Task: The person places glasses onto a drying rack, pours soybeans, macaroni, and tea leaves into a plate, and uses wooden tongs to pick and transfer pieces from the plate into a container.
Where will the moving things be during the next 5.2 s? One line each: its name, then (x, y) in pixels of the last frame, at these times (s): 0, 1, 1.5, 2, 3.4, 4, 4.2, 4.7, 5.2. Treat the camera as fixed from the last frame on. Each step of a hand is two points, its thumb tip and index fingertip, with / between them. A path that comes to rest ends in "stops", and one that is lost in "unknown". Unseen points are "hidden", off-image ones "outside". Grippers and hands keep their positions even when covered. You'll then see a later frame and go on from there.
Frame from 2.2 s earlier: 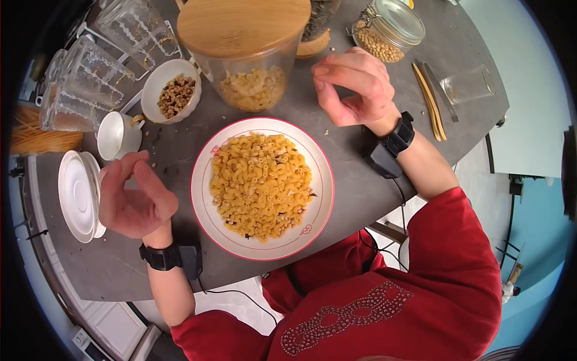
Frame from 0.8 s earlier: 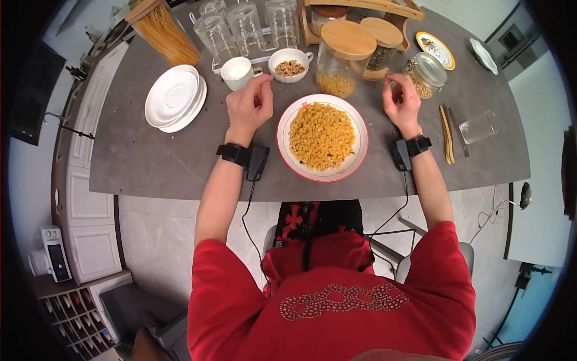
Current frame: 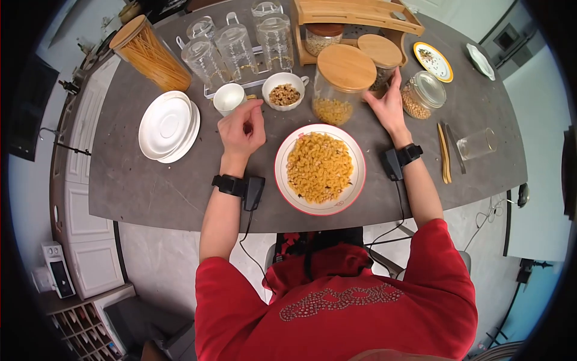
glass jar of tea leaves: (380, 74) (386, 88) (394, 108) (388, 125) (362, 126) (360, 126) (357, 125) (358, 126) (357, 130)
round bamboo jar lid: (380, 51) (392, 70) (406, 87) (391, 98) (273, 122) (265, 115) stops
left hand: (256, 105)/(259, 101) (256, 106)/(258, 103) (341, 105)/(342, 60) (365, 111)/(375, 67) (290, 140)/(271, 83) (282, 126)/(263, 79) (282, 125)/(263, 78) (283, 124)/(262, 78) (283, 120)/(262, 77)
right hand: (359, 90)/(394, 62) (362, 101)/(398, 78) (369, 118)/(410, 90) (362, 130)/(404, 95) (356, 129)/(388, 105) (361, 126)/(387, 109) (362, 126)/(381, 111) (361, 126)/(381, 114) (363, 130)/(379, 119)

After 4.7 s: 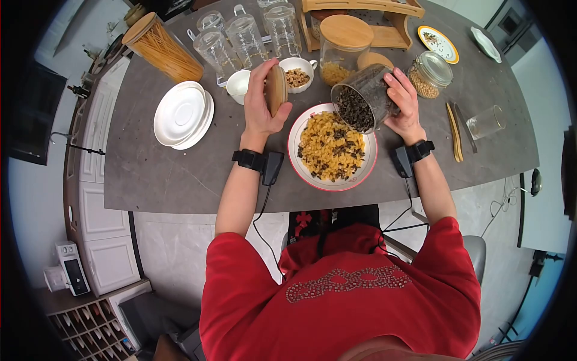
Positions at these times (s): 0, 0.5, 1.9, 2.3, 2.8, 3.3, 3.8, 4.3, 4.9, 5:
glass jar of tea leaves: (365, 99) (364, 104) (367, 95) (365, 96) (379, 97) (380, 107) (393, 71) (387, 71) stops
round bamboo jar lid: (276, 91) (275, 90) (292, 97) (330, 96) (363, 95) (371, 82) (399, 51) (393, 52) (393, 50) (389, 47)
left hand: (294, 102)/(272, 61) (293, 98)/(272, 60) (311, 114)/(289, 63) (346, 134)/(337, 60) (373, 138)/(375, 62) (366, 134)/(358, 52) (276, 93)/(256, 69) (276, 90)/(273, 75) (351, 49)/(345, 5) (362, 50)/(352, 7)
right hand: (370, 104)/(387, 89) (373, 108)/(386, 93) (364, 115)/(391, 72) (362, 117)/(384, 72) (363, 113)/(385, 69) (364, 114)/(393, 68) (375, 83)/(409, 64) (372, 81)/(404, 64) (377, 62)/(411, 30) (376, 60)/(395, 31)

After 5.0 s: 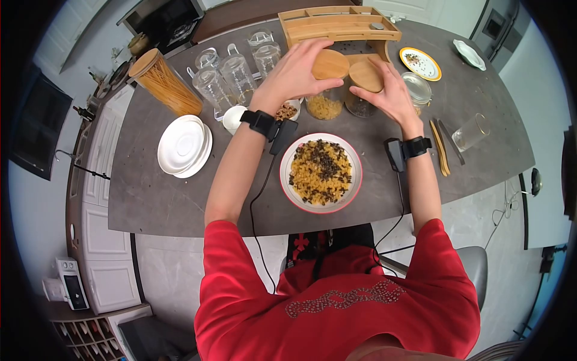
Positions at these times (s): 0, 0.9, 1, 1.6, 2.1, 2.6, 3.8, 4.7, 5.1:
round bamboo jar lid: (328, 65) (332, 64) (334, 63) (332, 61) (334, 62) (335, 64) (339, 67) (345, 56) (344, 43)
left hand: (339, 82)/(329, 42) (343, 79)/(332, 47) (344, 78)/(331, 46) (341, 78)/(320, 40) (339, 86)/(320, 48) (340, 80)/(322, 50) (346, 80)/(330, 50) (346, 72)/(334, 48) (334, 49)/(325, 32)
right hand: (354, 89)/(371, 59) (355, 90)/(370, 61) (355, 89)/(370, 60) (357, 93)/(367, 57) (365, 96)/(368, 61) (361, 96)/(367, 61) (336, 103)/(345, 66) (340, 104)/(347, 71) (352, 103)/(355, 61)

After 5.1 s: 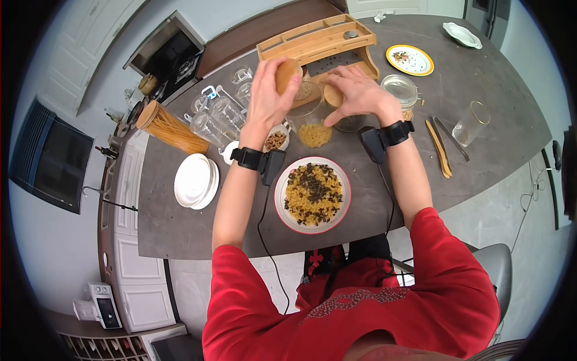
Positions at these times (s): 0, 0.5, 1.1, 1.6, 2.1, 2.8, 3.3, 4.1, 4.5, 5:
glass jar of tea leaves: (348, 119) (348, 119) (348, 119) (348, 119) (346, 123) (347, 120) (348, 121) (346, 121) (347, 107) (346, 104)
round bamboo jar lid: (334, 95) (334, 95) (334, 95) (334, 95) (344, 93) (356, 91) (356, 92) (357, 91) (330, 63) (223, 180)
round bamboo jar lid: (287, 78) (245, 154) (254, 187) (259, 194) stops
left hand: (296, 77)/(286, 62) (243, 150)/(243, 137) (228, 181)/(242, 177) (256, 148)/(252, 140) (359, 109)/(345, 79) (362, 110)/(349, 77) (363, 112)/(348, 75) (365, 110)/(349, 71) (349, 79)/(321, 42) (238, 181)/(204, 175)
right hand: (330, 124)/(327, 80) (340, 115)/(332, 80) (332, 115)/(338, 69) (336, 114)/(344, 70) (354, 117)/(349, 66) (365, 115)/(351, 71) (367, 115)/(352, 80) (367, 115)/(354, 80) (363, 114)/(354, 81) (353, 116)/(343, 67)

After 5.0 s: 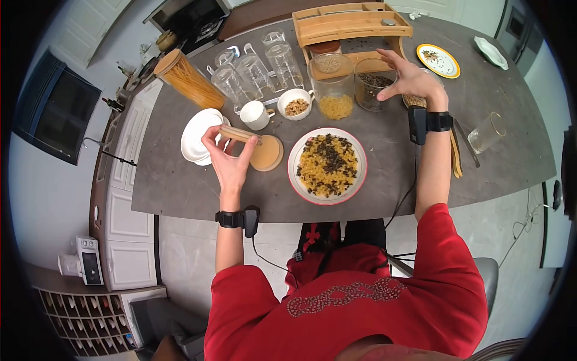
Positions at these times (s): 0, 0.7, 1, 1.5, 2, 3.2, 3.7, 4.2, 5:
round bamboo jar lid: (239, 135) (260, 149) (264, 148) (272, 151) stops
left hand: (255, 139)/(220, 127) (276, 161)/(243, 144) (279, 164)/(250, 138) (268, 113)/(251, 95) (268, 119)/(267, 111) (267, 113)/(274, 113) (265, 110)/(274, 114) (259, 108)/(271, 111) (253, 108)/(270, 115)
right hand: (381, 97)/(378, 49) (366, 78)/(379, 36) (362, 82)/(374, 40) (416, 72)/(424, 61) (418, 86)/(441, 75) (412, 106)/(411, 87) (405, 111)/(406, 96) (409, 112)/(408, 101) (410, 110)/(418, 100)

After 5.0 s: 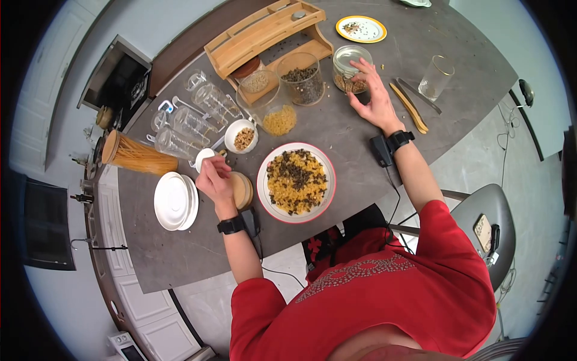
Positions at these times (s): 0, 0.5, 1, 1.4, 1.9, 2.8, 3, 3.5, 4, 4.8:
right hand: (351, 93)/(354, 80) (348, 89)/(349, 73) (355, 81)/(354, 74) (352, 82)/(357, 72) (349, 84)/(365, 80) (358, 70)/(353, 91) (362, 69)/(360, 93) (357, 73)/(359, 83) (356, 77)/(363, 65) (351, 82)/(352, 62)

